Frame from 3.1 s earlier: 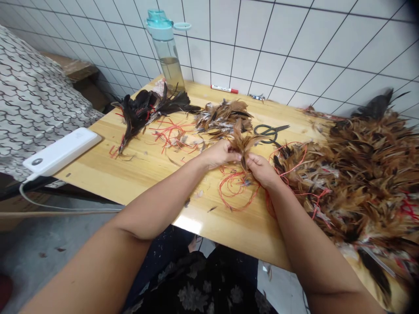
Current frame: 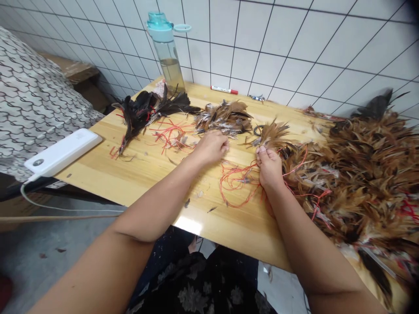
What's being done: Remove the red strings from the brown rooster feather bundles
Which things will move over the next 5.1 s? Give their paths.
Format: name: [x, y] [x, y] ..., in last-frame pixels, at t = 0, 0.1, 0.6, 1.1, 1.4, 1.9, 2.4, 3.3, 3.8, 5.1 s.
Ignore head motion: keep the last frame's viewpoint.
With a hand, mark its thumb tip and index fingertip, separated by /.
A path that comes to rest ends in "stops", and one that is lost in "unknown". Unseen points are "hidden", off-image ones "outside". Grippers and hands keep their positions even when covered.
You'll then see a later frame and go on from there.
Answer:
brown feather bundle: [271, 138] [274, 139] [284, 139] [275, 137] [269, 135] [258, 139] [247, 142] [255, 139] [259, 137] [252, 141]
single brown feather: hidden hidden [257, 143] [255, 140] [239, 147] [244, 155] hidden hidden hidden hidden
left hand: [225, 147]/[226, 149] [225, 152]/[225, 153] [253, 144]/[251, 144] [249, 140]/[248, 142] [238, 149]/[239, 147] [238, 152]/[239, 156] [239, 152]/[237, 156] [234, 144]/[236, 146] [239, 139]/[235, 141] [245, 155]/[243, 158]
right hand: [260, 144]/[256, 153] [264, 143]/[260, 151] [275, 142]/[266, 150] unknown

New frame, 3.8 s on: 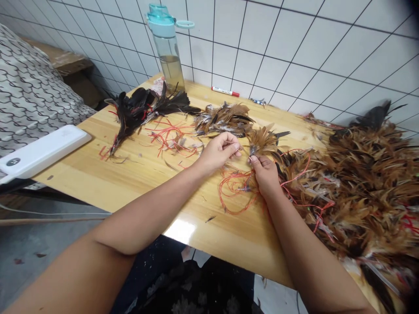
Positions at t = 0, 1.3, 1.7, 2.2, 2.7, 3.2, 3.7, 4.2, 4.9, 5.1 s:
brown feather bundle: [261, 142] [254, 147] [249, 154] [244, 150] [251, 144] [254, 145] [253, 145] [259, 142] [228, 123] [222, 125]
short red string: hidden hidden hidden hidden hidden [186, 147] [197, 142] [211, 145] [216, 139] [216, 146]
left hand: [242, 145]/[237, 146] [247, 161]/[245, 164] [242, 168]/[244, 166] [250, 164]/[247, 162] [231, 136]/[230, 134] [180, 144]/[186, 145] [198, 138]/[200, 140] [213, 138]/[211, 141] [211, 139]/[211, 143] [212, 143]/[212, 148]
right hand: [250, 156]/[247, 161] [243, 161]/[243, 165] [236, 171]/[240, 176] [239, 167]/[237, 171] [245, 160]/[248, 172] [247, 159]/[248, 169] [247, 159]/[249, 170] [254, 157]/[256, 169] [218, 137]/[228, 150] [213, 144]/[223, 154]

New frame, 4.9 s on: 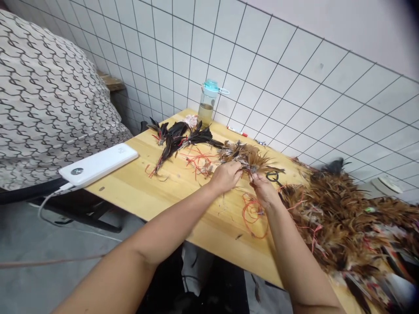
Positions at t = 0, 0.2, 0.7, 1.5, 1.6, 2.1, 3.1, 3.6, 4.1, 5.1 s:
brown feather bundle: [256, 163] [251, 163] [251, 170] [227, 187] [224, 189] [253, 164] [230, 178] [261, 169] [254, 168] [249, 172]
short red string: [245, 172] [244, 177] [244, 180] [237, 181] [236, 182] [246, 181] [235, 181] [247, 178] [246, 181] [241, 182]
left hand: [240, 171]/[239, 174] [241, 174]/[240, 178] [239, 180]/[238, 183] [240, 175]/[239, 180] [237, 174]/[236, 177] [240, 181]/[239, 183] [237, 173]/[237, 172] [233, 172]/[233, 175] [240, 180]/[238, 180] [241, 181]/[238, 180]
right hand: [250, 172]/[252, 180] [246, 176]/[248, 183] [251, 180]/[247, 182] [238, 189]/[235, 190] [239, 189]/[234, 192] [250, 176]/[247, 183] [234, 187]/[232, 192] [257, 174]/[255, 182] [252, 177]/[249, 184] [242, 181]/[239, 186]

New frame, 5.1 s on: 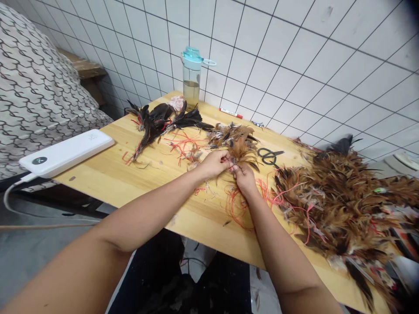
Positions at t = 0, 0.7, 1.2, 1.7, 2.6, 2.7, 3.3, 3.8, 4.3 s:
brown feather bundle: [241, 154] [244, 156] [223, 172] [222, 154] [211, 172] [228, 149] [241, 152] [241, 151] [238, 150]
right hand: [233, 165]/[231, 171] [244, 166]/[241, 168] [231, 170]/[230, 172] [233, 169]/[228, 175] [224, 173]/[223, 180] [229, 165]/[230, 175] [234, 165]/[240, 167] [233, 162]/[237, 168] [231, 167]/[236, 169]

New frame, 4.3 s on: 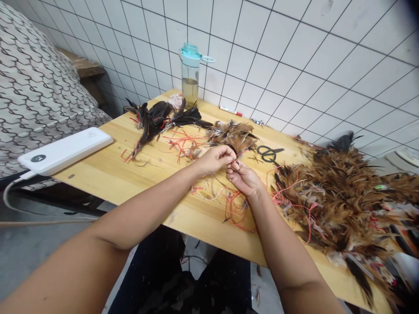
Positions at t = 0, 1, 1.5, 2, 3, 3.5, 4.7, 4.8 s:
brown feather bundle: [237, 147] [237, 145] [232, 146] [235, 150] [228, 153] stops
left hand: [237, 159]/[233, 159] [232, 158]/[235, 155] [232, 162]/[233, 161] [230, 156]/[236, 155] [229, 160]/[231, 162] [227, 161]/[225, 164] [228, 160]/[224, 159] [229, 161]/[225, 159]
right hand: [230, 165]/[235, 166] [229, 160]/[232, 164] [228, 163]/[233, 162] [227, 159]/[231, 160] [231, 163]/[229, 163] [230, 164]/[231, 165] [230, 166]/[228, 164] [230, 165]/[227, 163]

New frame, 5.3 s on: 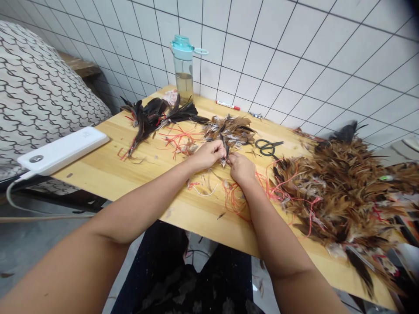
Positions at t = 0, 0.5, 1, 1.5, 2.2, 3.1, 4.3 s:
brown feather bundle: [226, 146] [228, 144] [229, 142] [231, 140] [236, 140] [366, 197] hidden
short red string: [226, 159] [227, 156] [227, 156] [228, 155] [233, 154] hidden hidden
left hand: [225, 154]/[222, 155] [223, 155]/[219, 156] [228, 156]/[222, 151] [230, 154]/[224, 148] [224, 152]/[223, 143] [216, 152]/[216, 150] [213, 147]/[215, 147]
right hand: [228, 161]/[225, 164] [233, 160]/[230, 162] [224, 161]/[225, 161] [226, 159]/[224, 165] [232, 151]/[228, 157] [360, 204]/[359, 207] [247, 160]/[243, 156]

